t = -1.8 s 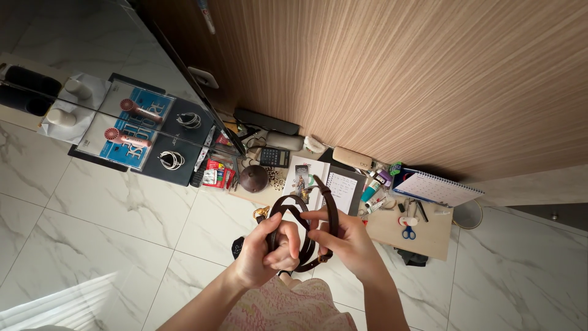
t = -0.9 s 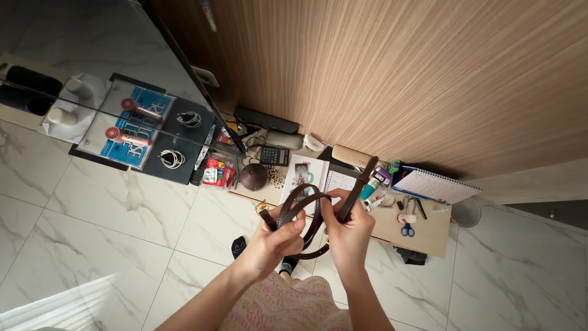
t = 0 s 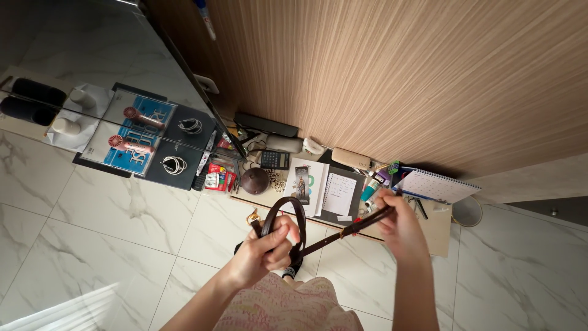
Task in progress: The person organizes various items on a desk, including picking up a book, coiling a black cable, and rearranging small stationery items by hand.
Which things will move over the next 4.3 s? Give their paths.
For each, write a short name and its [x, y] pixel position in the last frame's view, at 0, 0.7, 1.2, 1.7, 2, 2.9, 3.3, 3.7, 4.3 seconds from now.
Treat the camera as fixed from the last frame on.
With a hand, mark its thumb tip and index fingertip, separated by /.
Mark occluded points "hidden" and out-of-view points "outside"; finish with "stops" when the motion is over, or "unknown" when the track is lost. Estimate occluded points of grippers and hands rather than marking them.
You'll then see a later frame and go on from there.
dark brown leather belt: [294, 228] [320, 246] [302, 213] [305, 175] [342, 185] [301, 214] [292, 229] [303, 231] [304, 223]
left hand: [283, 225]/[291, 240] [332, 273]/[344, 281] [289, 181]/[322, 184] [325, 178]/[323, 154] [350, 194]/[362, 183] [293, 202]/[290, 201] [292, 238]/[289, 231] [305, 227]/[302, 203] [301, 218]/[297, 205]
right hand: [386, 199]/[380, 195] [359, 183]/[354, 183] [308, 227]/[297, 209] [311, 224]/[331, 192] [339, 233]/[353, 183] [309, 227]/[339, 194] [296, 239]/[296, 221] [312, 226]/[311, 215] [311, 210]/[309, 203]

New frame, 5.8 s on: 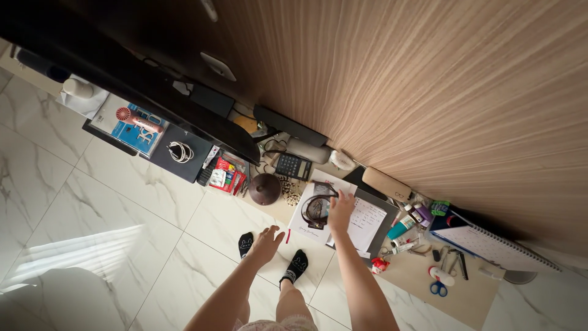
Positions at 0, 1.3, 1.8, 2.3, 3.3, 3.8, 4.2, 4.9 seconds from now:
dark brown leather belt: [318, 208] [320, 223] [320, 223] [320, 223] [331, 215] [336, 206] [337, 200] [335, 190]
dark picture bookmark: [318, 204] [318, 204] [318, 204] [318, 204] [318, 204] [318, 204] [316, 191] [323, 218]
left hand: [283, 235]/[277, 229] [301, 248]/[296, 238] [299, 248]/[294, 239] [279, 257]/[289, 242] [311, 217]/[310, 209] [328, 228]/[327, 207] [328, 221]/[327, 200] [331, 215]/[330, 191]
right hand: [333, 196]/[340, 188] outside [335, 330]/[332, 323] [315, 260]/[316, 244] [333, 226]/[329, 229] [338, 214]/[334, 221] [347, 201]/[355, 193] [346, 187]/[346, 178]

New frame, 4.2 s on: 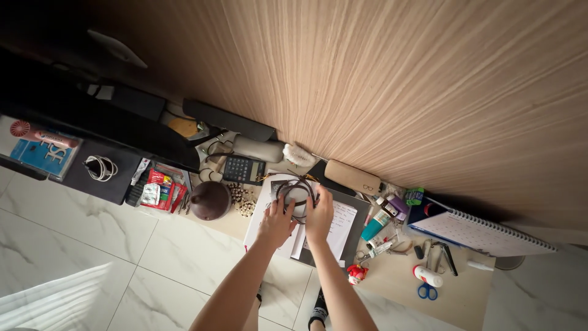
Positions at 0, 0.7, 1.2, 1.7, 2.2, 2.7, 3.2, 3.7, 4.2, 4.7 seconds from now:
small white plush toy: [299, 155] [300, 158] [290, 155] [312, 182] [311, 174] [316, 174] [318, 182] stops
red lucky cat keychain: [356, 274] [356, 274] [356, 274] [356, 274] [356, 274] [356, 274] [356, 274] [356, 274] [356, 274] [370, 289]
dark picture bookmark: [278, 190] [288, 217] [292, 222] [291, 223] [292, 223] [294, 224] [291, 221] stops
left hand: [295, 222]/[291, 199] [297, 215]/[292, 188] [295, 206]/[286, 188] [294, 204]/[286, 190] [289, 199]/[287, 186] [290, 198]/[285, 184] [302, 206]/[301, 195] [324, 242]/[327, 233] [317, 267]/[326, 251] [324, 292]/[327, 284]
right hand: [310, 197]/[317, 186] [308, 181]/[307, 172] [289, 171]/[290, 156] [322, 186]/[323, 176] [314, 170]/[321, 163] [323, 181]/[333, 165] [368, 204]/[375, 192] [373, 203]/[380, 192] [371, 277]/[369, 269] [350, 287]/[370, 279]

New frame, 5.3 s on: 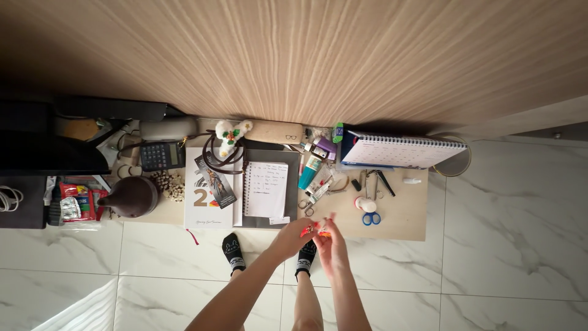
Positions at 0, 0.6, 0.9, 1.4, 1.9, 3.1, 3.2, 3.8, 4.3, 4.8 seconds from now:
red lucky cat keychain: [316, 230] [336, 215] [341, 208] [351, 205] stops
white ointment tube: [320, 191] [320, 191] [320, 191] [320, 191] [320, 191] [319, 194] [322, 192] [327, 192] [332, 191] [332, 191]
small pink cosmetic stick: [291, 148] [291, 148] [291, 148] [291, 148] [291, 148] [291, 148] [291, 148] [291, 148] [291, 148] [319, 152]
left hand: [314, 236]/[313, 225] [329, 222]/[324, 211] [332, 215]/[330, 202] [306, 220]/[308, 208] [309, 214]/[311, 201] [310, 205]/[305, 186] [308, 200]/[302, 184] [291, 187]/[290, 182] [290, 201]/[292, 181] [295, 191]/[294, 177]
right hand: [330, 221]/[325, 219] [344, 216]/[339, 213] [342, 213]/[342, 212] [336, 222]/[343, 216] [323, 218]/[323, 208] [319, 201]/[315, 192] [324, 199]/[320, 190] [311, 168]/[314, 165] [299, 164]/[305, 165] [324, 153]/[319, 158]

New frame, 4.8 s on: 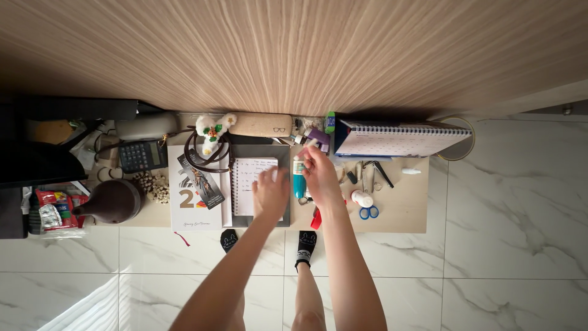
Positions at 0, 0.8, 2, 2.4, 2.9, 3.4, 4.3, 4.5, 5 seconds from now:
small pink cosmetic stick: [308, 147] [329, 160] hidden hidden hidden hidden hidden hidden hidden
small silver scissors: [304, 200] [304, 200] hidden [304, 199] [305, 204] [306, 208] [300, 211] [301, 212] [306, 213]
left hand: [286, 188]/[285, 173] [318, 168]/[312, 160] [290, 193]/[286, 184] [295, 203]/[299, 197] [301, 222]/[302, 204] [292, 226]/[293, 222] [300, 220]/[300, 223] [298, 217]/[301, 221] [297, 211]/[295, 211]
right hand: [313, 148]/[308, 153] [342, 157]/[339, 161] [297, 196]/[305, 180] [316, 196]/[317, 188] [327, 200]/[325, 193] [319, 213]/[322, 204] [311, 212]/[313, 212] [315, 207]/[315, 203] [332, 189]/[331, 179]

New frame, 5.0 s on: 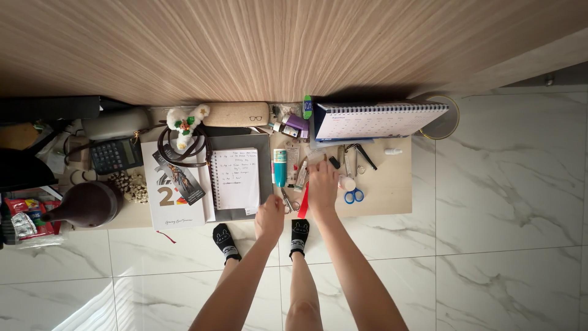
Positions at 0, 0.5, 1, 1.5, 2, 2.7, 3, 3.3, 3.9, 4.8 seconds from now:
metal eyelash curler: hidden [377, 154] hidden hidden hidden [398, 170] [395, 164] [386, 167] stops
left hand: [281, 201]/[280, 201] [290, 172]/[290, 172] [295, 171]/[296, 169] [290, 173]/[290, 172] [285, 175]/[285, 174] [281, 183]/[282, 183] [280, 184]/[282, 185] [281, 185]/[282, 186] [283, 188]/[285, 188] [283, 191]/[284, 191]
right hand: [314, 176]/[312, 167] [377, 156]/[383, 150] [369, 152]/[370, 145] [362, 161]/[373, 153] [353, 153]/[352, 149] [401, 171]/[403, 170] [397, 168]/[401, 163] [388, 175]/[391, 171] [348, 197]/[363, 189] [365, 187]/[369, 181]

